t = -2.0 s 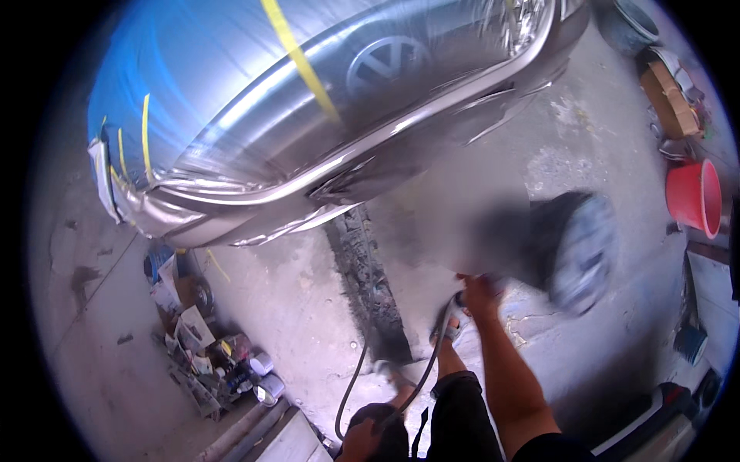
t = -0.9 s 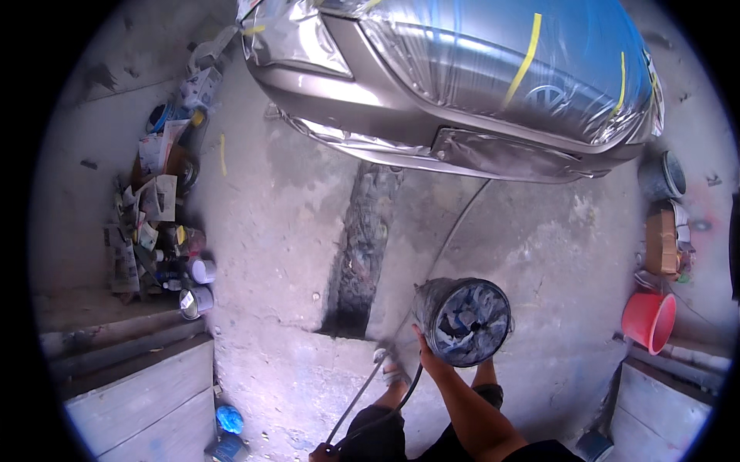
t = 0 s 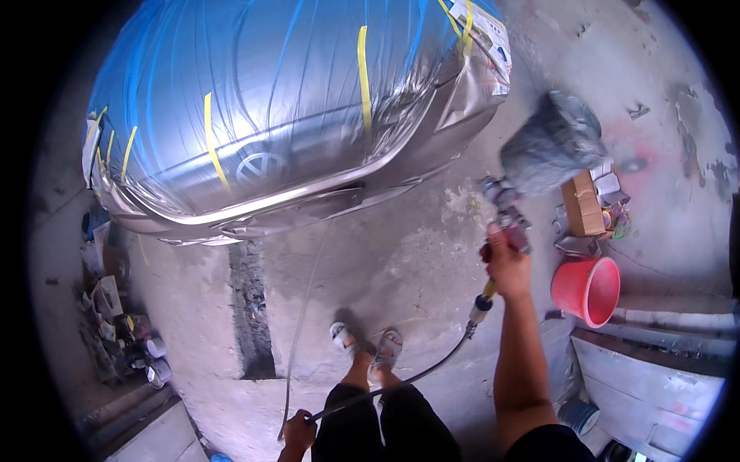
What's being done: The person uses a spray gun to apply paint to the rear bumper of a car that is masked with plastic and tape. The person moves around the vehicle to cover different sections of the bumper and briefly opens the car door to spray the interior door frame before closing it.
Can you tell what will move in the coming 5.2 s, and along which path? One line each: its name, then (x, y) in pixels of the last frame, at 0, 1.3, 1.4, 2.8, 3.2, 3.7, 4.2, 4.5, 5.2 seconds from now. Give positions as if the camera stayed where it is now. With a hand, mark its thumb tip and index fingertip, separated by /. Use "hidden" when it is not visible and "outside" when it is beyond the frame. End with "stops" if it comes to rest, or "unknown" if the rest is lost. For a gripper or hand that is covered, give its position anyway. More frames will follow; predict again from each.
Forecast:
paint spray gun with gray cup: (526, 179) (538, 141) (531, 136) (523, 216) (530, 196) (440, 285) (505, 213) (418, 234) (538, 183)
gray air hose: (353, 402) (388, 363) (390, 364) (432, 368) (428, 361) (415, 376) (415, 326) (385, 344) (417, 307)
left hand: (312, 421)/(308, 418) (351, 390)/(344, 392) (354, 392)/(347, 394) (426, 396)/(419, 398) (417, 406)/(409, 399) (411, 402)/(400, 390) (401, 345)/(400, 344) (373, 363)/(371, 361) (404, 325)/(404, 323)
right hand: (491, 228)/(488, 241) (523, 194)/(518, 202) (524, 190)/(520, 197) (483, 236)/(482, 236) (494, 225)/(494, 232) (431, 287)/(428, 283) (473, 231)/(472, 232) (409, 260)/(406, 257) (512, 197)/(505, 200)

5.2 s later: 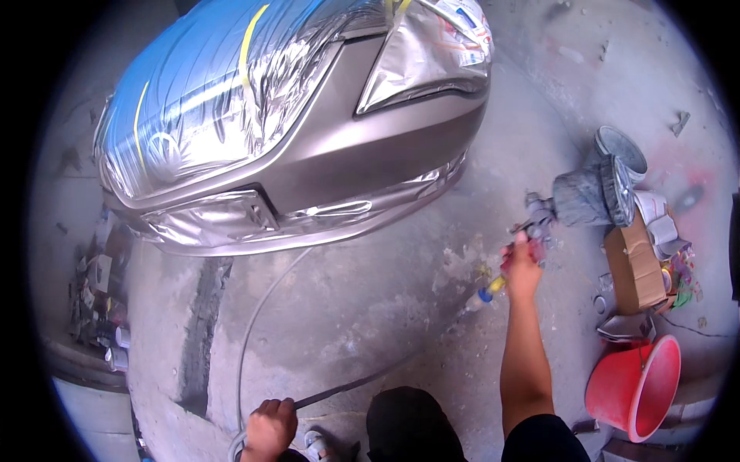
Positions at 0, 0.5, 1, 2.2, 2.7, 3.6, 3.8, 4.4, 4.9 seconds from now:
paint spray gun with gray cup: (561, 208) (571, 139) (572, 92) (434, 277) (421, 259) (568, 159) (568, 114) (588, 70) (541, 42)
gray air hose: (324, 395) (335, 390) (356, 388) (307, 415) (281, 411) (387, 442) (445, 403) (543, 303) (596, 267)
left hand: (293, 412)/(292, 410) (292, 407)/(290, 403) (309, 400)/(307, 393) (279, 427)/(276, 423) (250, 417)/(247, 414) outside (396, 444)/(382, 446) (541, 351)/(523, 364) (620, 291)/(612, 303)
right hand: (518, 236)/(508, 245) (547, 194)/(538, 209) (561, 148)/(555, 174) (408, 318)/(409, 316) (399, 304)/(401, 310) (576, 210)/(561, 208) (585, 155)/(578, 161) (591, 91)/(589, 92) (552, 60)/(555, 69)

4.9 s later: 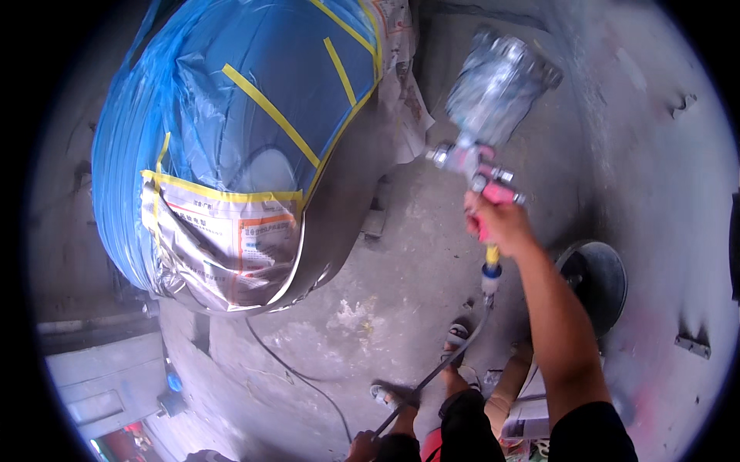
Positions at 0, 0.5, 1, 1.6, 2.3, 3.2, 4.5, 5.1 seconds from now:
paint spray gun with gray cup: (486, 129) (494, 142) (481, 179) (410, 356) (454, 250) (428, 250) (435, 220) (386, 285)
gray air hose: (405, 404) (421, 405) (422, 404) (339, 410) (415, 411) (403, 411) (401, 400) (400, 409)
left hand: (381, 437)/(374, 436) (406, 438)/(401, 438) (407, 445)/(400, 443) (401, 449)/(397, 448) (398, 441)/(397, 439) (386, 445)/(383, 440) (379, 446)/(377, 440) (351, 438)/(349, 436)
right hand: (470, 197)/(470, 212) (465, 202)/(468, 208) (455, 234)/(456, 242) (413, 345)/(411, 328) (419, 286)/(425, 282) (409, 285)/(415, 279) (419, 252)/(422, 255) (395, 312)/(393, 308)

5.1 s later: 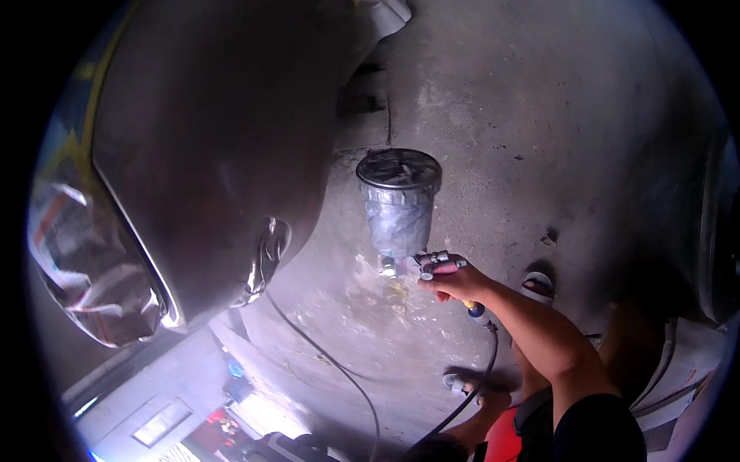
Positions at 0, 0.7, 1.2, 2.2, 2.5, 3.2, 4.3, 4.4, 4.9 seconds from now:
paint spray gun with gray cup: (401, 231) (443, 114) (421, 285) (363, 332) (337, 347) (328, 348) (282, 343) (312, 357) (298, 324)
gray air hose: (453, 413) (422, 385) (408, 426) (360, 435) (350, 437) (307, 423) (279, 381) stops
left hand: (381, 461)/(380, 457) (387, 438)/(384, 431) outside/(359, 458) (331, 460)/(329, 454) (315, 454)/(314, 447) (286, 427)/(285, 421) (259, 388)/(258, 383) (259, 387)/(258, 382) (252, 390)/(252, 386)
right hand: (423, 280)/(421, 270) (433, 168)/(434, 174) (415, 342)/(413, 329) (341, 363)/(345, 355) (328, 376)/(334, 366) (319, 372)/(320, 368) (289, 357)/(295, 356) (310, 358)/(316, 356) (300, 345)/(303, 343)

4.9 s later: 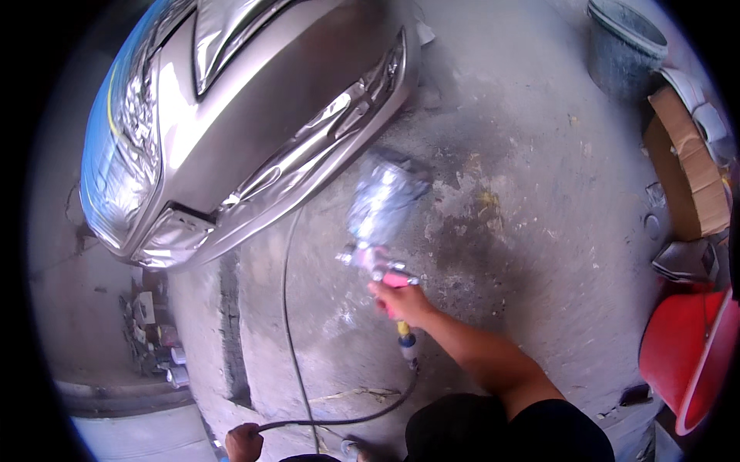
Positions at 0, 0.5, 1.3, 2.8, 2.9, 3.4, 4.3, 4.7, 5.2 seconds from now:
paint spray gun with gray cup: (377, 231) (530, 109) (374, 256) (237, 317) (236, 318) (192, 309) (252, 299) (358, 317) (212, 305)
gray air hose: (310, 423) (348, 358) (292, 436) (219, 424) (216, 422) (216, 438) (209, 405) (209, 370) (192, 395)
left hand: (257, 436)/(258, 429) (298, 402)/(300, 395) (261, 454)/(256, 449) (188, 440)/(185, 443) (186, 439)/(183, 442) (184, 452)/(184, 458) (189, 402)/(183, 395) (194, 374)/(190, 368) (176, 398)/(171, 395)
right hand: (375, 279)/(378, 284) (498, 133)/(496, 146) (357, 311)/(358, 309) (237, 326)/(245, 327) (234, 326)/(240, 330) (187, 333)/(191, 341) (241, 317)/(245, 317) (337, 308)/(340, 304) (211, 332)/(214, 329)

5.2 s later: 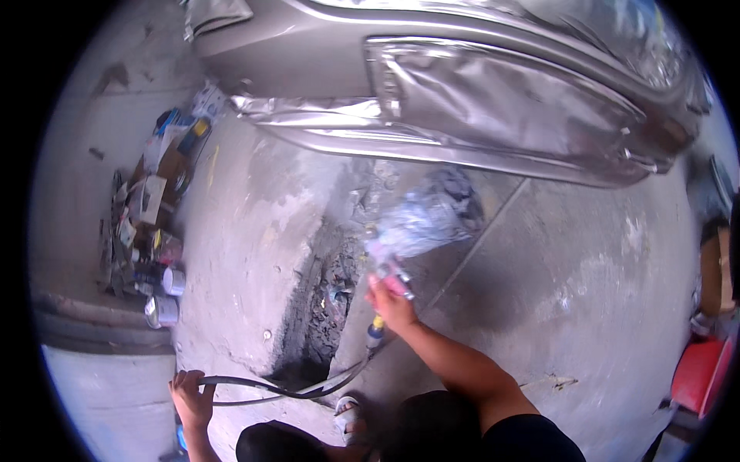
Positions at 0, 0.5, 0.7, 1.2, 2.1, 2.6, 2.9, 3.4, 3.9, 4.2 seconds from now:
paint spray gun with gray cup: (405, 234) (422, 249) (360, 256) (354, 269) hidden hidden hidden hidden hidden hidden
gray air hose: (254, 385) (322, 396) (317, 396) (302, 401) outside outside outside outside outside outside
left hand: (211, 385)/(202, 378) (292, 405)/(289, 395) (282, 408)/(280, 402) (261, 419)/(258, 413) outside outside outside (178, 461)/(182, 458) (165, 444)/(172, 439) (172, 443)/(177, 440)
right hand: (375, 279)/(377, 275) (444, 287)/(451, 253) (406, 272)/(394, 239) (395, 282)/(383, 246) unknown

